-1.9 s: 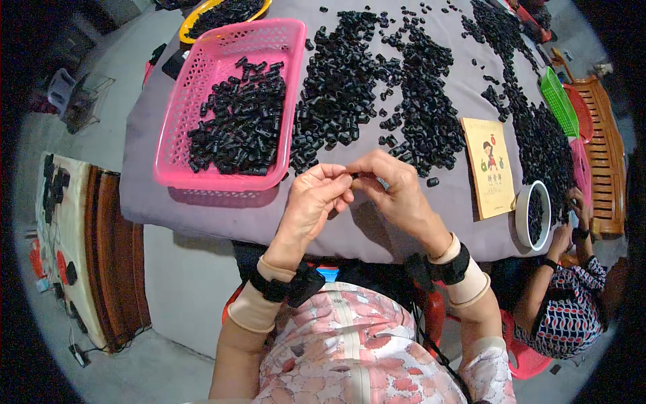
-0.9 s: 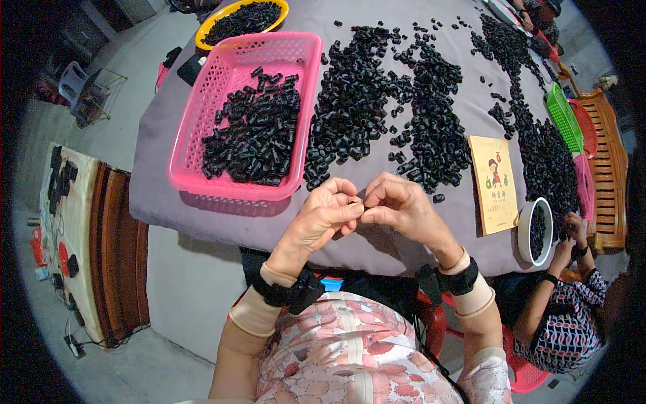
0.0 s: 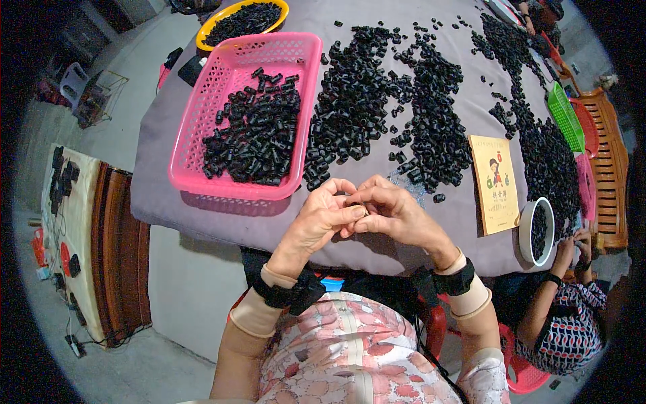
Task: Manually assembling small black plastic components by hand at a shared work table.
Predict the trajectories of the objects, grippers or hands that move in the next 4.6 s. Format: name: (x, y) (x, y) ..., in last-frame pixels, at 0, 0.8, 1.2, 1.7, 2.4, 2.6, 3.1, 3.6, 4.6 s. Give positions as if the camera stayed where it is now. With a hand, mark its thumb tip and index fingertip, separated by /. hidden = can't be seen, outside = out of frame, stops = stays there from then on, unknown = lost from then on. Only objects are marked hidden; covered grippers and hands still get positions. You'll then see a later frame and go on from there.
left hand: (360, 205)/(355, 189) (355, 194)/(360, 189) (353, 193)/(357, 188) (355, 196)/(356, 189) (356, 199)/(351, 188) (356, 202)/(352, 189) (355, 200)/(352, 190) (353, 198)/(351, 187) (302, 163)/(304, 155)
right hand: (355, 228)/(352, 203) (362, 213)/(372, 205) (367, 208)/(376, 204) (366, 205)/(377, 203) (356, 215)/(351, 200) (356, 215)/(350, 205) (356, 212)/(350, 205) (353, 215)/(350, 200) (401, 187)/(396, 183)

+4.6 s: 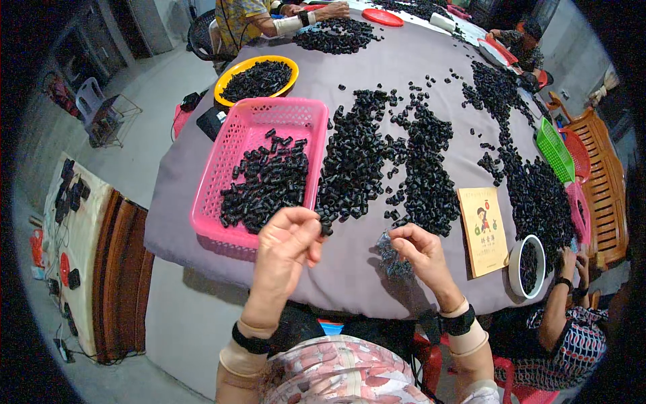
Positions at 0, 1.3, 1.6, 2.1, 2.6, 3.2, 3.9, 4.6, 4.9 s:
small black plastic insert piece: hidden hidden (388, 190) (412, 206) (415, 225) (404, 240) (410, 233) (425, 226) (421, 226)
left hand: (311, 222)/(313, 215) (363, 242)/(367, 234) (361, 242)/(366, 233) (361, 243)/(366, 234) (360, 243)/(364, 234) (362, 243)/(365, 236) (374, 241)/(374, 235) (391, 212)/(396, 205) (391, 216)/(397, 211)
right hand: (394, 241)/(391, 237) (392, 189)/(392, 184) (391, 191)/(389, 185) (416, 202)/(409, 200) (416, 228)/(415, 224) (406, 241)/(404, 236) (415, 235)/(415, 229) (426, 227)/(428, 222) (422, 229)/(423, 224)

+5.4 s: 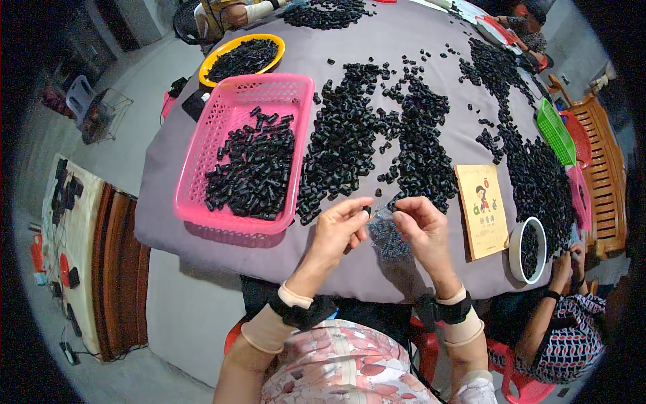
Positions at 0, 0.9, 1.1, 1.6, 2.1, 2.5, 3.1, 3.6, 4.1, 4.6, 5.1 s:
small black plastic insert piece: (392, 207) hidden hidden hidden hidden hidden hidden hidden hidden hidden (350, 221)
small black plastic cap: (366, 209) (336, 213) (340, 214) (351, 214) (350, 213) (351, 215) (348, 217) (349, 219) (336, 214) (338, 216) (344, 217)
left hand: (365, 214)/(369, 200) (331, 213)/(331, 204) (332, 212)/(332, 205) (347, 215)/(346, 206) (344, 213)/(344, 205) (345, 214)/(344, 207) (342, 216)/(345, 210) (339, 216)/(343, 212) (326, 209)/(330, 205) (328, 214)/(332, 208) (335, 214)/(338, 207)
right hand: (398, 214)/(399, 207) (349, 234)/(348, 226) (372, 216)/(371, 209) (385, 205)/(384, 201) (369, 227)/(362, 216) (360, 224)/(361, 219) (353, 226)/(355, 218) (356, 224)/(358, 214) (358, 229)/(354, 222) (358, 229)/(352, 221) (354, 223)/(353, 219)

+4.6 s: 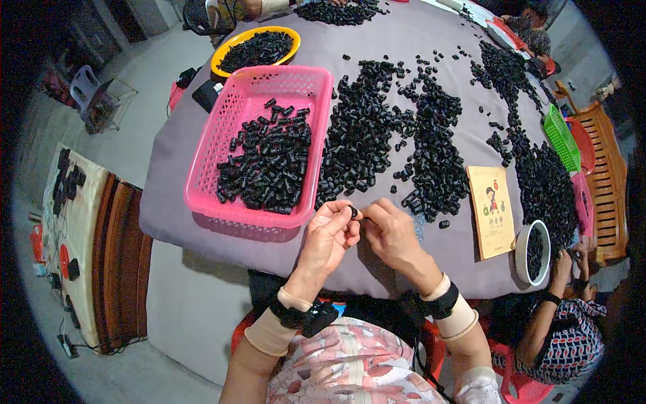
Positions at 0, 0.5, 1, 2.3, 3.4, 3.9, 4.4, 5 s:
small black plastic cap: (353, 211) (360, 212) (361, 213) (361, 215) (358, 222) stops
left hand: (344, 208)/(348, 202) (351, 209)/(353, 202) (353, 209)/(355, 202) (357, 215)/(359, 206) (356, 219)/(351, 208) (356, 223)/(352, 210) stops
right hand: (373, 225)/(367, 216) (370, 218)/(369, 214) (369, 220)/(369, 216) (363, 222)/(369, 218) (357, 235)/(355, 217) (357, 238)/(355, 223) stops

